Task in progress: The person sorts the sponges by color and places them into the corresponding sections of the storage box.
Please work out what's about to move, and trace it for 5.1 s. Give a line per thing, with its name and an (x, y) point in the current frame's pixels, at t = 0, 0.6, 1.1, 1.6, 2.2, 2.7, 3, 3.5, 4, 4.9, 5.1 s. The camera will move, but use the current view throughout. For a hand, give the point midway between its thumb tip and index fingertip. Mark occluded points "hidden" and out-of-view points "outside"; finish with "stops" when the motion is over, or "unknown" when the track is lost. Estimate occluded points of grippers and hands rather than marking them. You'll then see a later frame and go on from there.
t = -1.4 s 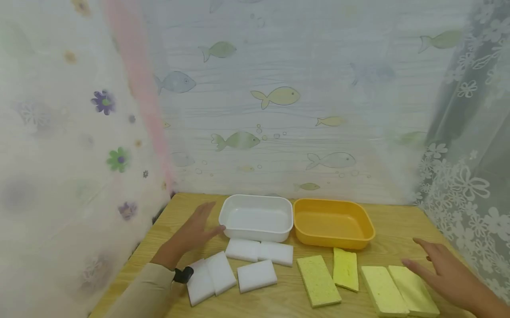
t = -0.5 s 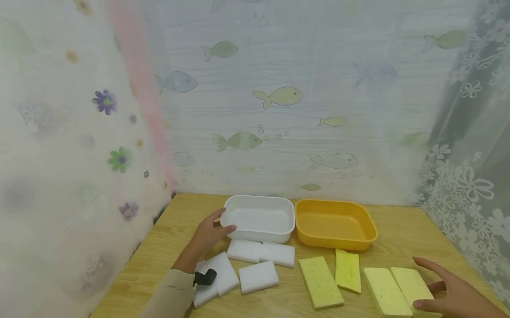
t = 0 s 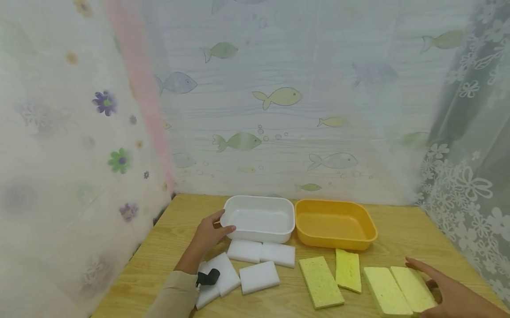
pale yellow sponge: (414, 290) (412, 280) (388, 259) (350, 237) (320, 220) (301, 211) (291, 210) (281, 210) (277, 212) stops
right hand: (405, 277) (408, 267) (383, 251) (344, 233) (314, 217) (296, 210) (285, 208) (276, 208) (272, 209) stops

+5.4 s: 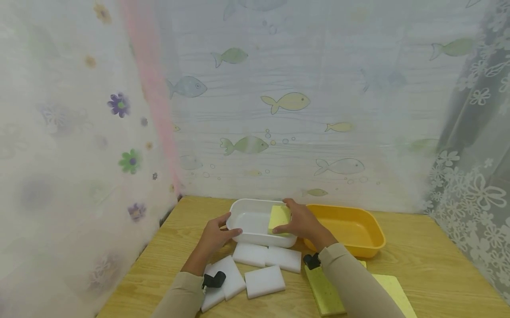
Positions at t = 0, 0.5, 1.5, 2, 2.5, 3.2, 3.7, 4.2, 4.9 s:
left hand: (234, 221) (233, 220) (242, 214) (240, 216) stops
right hand: (276, 215) (274, 215) (297, 219) (317, 229) (343, 235) (370, 251) (365, 263) (362, 273) (362, 275)

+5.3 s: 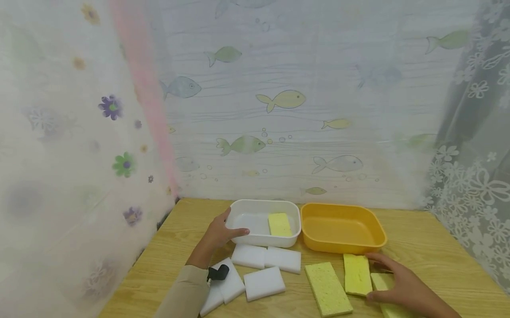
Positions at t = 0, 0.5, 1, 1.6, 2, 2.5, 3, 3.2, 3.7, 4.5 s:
thin bright yellow sponge: (358, 275) (358, 272) (356, 272) (353, 265) (346, 246) (336, 234) (316, 219) (307, 213) (289, 210) (279, 217)
right hand: (363, 272) (366, 270) (365, 269) (361, 261) (355, 245) (345, 235) (325, 220) (314, 215) (294, 210) (283, 216)

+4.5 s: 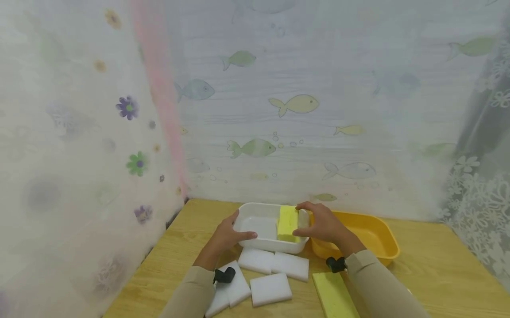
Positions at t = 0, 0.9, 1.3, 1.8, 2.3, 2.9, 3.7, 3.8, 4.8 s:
right hand: (291, 221) (288, 228) (290, 228) (290, 225) (296, 227) (315, 241) (340, 273) (341, 274) (340, 291)

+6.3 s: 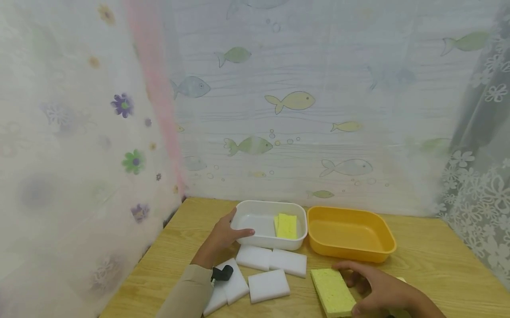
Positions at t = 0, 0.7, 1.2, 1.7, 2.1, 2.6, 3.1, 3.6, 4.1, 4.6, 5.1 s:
thick speckled yellow sponge: (333, 292) (329, 291) (326, 283) (319, 272) (312, 265) (306, 252) (290, 234) (280, 222) (270, 213) (268, 211) (264, 215)
right hand: (341, 284) (337, 283) (333, 273) (325, 262) (319, 256) (311, 245) (295, 231) (283, 220) (273, 214) (269, 212) (265, 216)

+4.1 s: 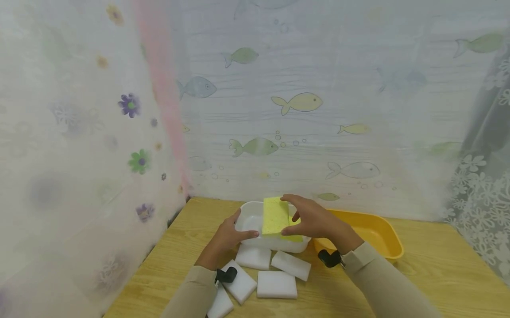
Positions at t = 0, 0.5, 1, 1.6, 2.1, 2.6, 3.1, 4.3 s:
thick speckled yellow sponge: (276, 216) (273, 214) (269, 217) (264, 218) (262, 220) (267, 226) stops
right hand: (279, 216) (275, 214) (270, 219) (265, 220) (263, 223) (265, 225) (270, 222) (329, 240)

